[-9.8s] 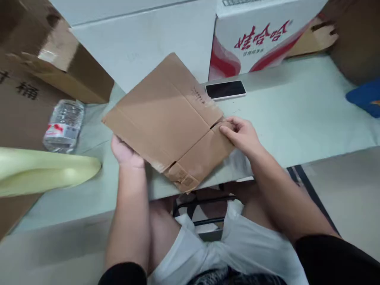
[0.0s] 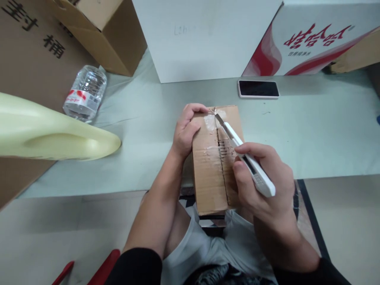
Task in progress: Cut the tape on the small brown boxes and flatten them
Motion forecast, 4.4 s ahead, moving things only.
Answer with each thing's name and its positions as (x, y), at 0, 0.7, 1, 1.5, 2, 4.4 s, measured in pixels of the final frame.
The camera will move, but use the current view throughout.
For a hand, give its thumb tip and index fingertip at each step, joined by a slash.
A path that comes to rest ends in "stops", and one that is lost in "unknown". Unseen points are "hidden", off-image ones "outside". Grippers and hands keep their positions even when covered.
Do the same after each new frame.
small brown cardboard box: (217, 161) (216, 159) (218, 158) (218, 159) (217, 159) (206, 145)
white utility knife: (246, 157) (229, 157) (223, 157) (225, 158) (227, 160) (257, 123)
left hand: (202, 121)/(207, 115) (201, 121)/(206, 117) (201, 120)/(205, 118) (200, 120)/(205, 118) (201, 121)/(205, 118) (173, 112)/(174, 107)
right hand: (233, 162)/(231, 154) (220, 166)/(216, 156) (212, 168)/(210, 153) (213, 168)/(212, 154) (218, 168)/(215, 160) (277, 137)/(257, 131)

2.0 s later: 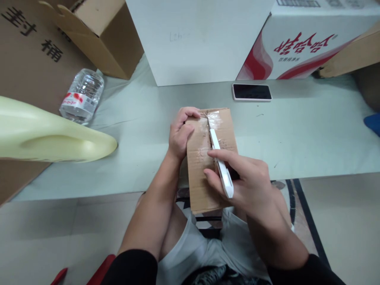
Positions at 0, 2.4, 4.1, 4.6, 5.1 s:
small brown cardboard box: (211, 160) (201, 147) hidden hidden (201, 136)
white utility knife: (220, 161) (250, 125) (224, 137) (224, 137) hidden
left hand: (195, 123)/(199, 121) (168, 115)/(170, 110) unknown
right hand: (210, 168)/(208, 160) (266, 138)/(249, 133) (336, 59)/(330, 59) (305, 86)/(308, 74) (248, 166)/(237, 158)

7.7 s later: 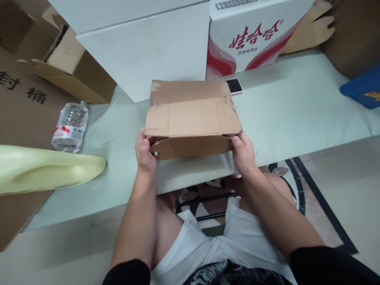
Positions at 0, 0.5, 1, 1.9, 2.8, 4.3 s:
small brown cardboard box: (193, 117) (192, 135) (175, 139) (310, 54) hidden hidden
small brown cardboard box: (77, 68) (77, 68) (77, 68) (77, 68) (77, 68) (93, 103)
right hand: (230, 135)/(224, 131) (237, 138)/(233, 127) (236, 136)/(236, 135) (339, 115)/(342, 116) (299, 61)/(300, 57) (104, 120)/(95, 117)

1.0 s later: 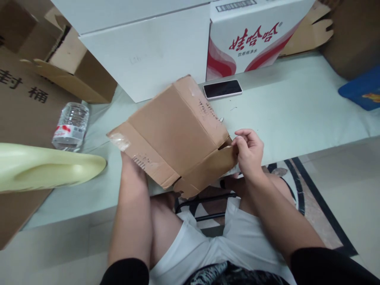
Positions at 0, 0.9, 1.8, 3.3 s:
small brown cardboard box: (175, 139) (308, 56) hidden hidden
small brown cardboard box: (80, 70) (80, 70) (80, 70) (94, 103)
left hand: (126, 126)/(142, 127) (115, 124)/(130, 124) (116, 121)/(131, 120) (19, 171)/(48, 179)
right hand: (235, 137)/(236, 135) (336, 116)/(339, 116) (297, 62)/(298, 59) (104, 119)/(96, 116)

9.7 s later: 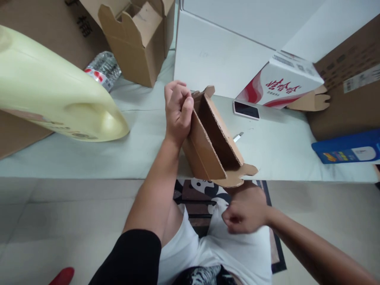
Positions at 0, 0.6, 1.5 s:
small brown cardboard box: (213, 142) (216, 142) (217, 136)

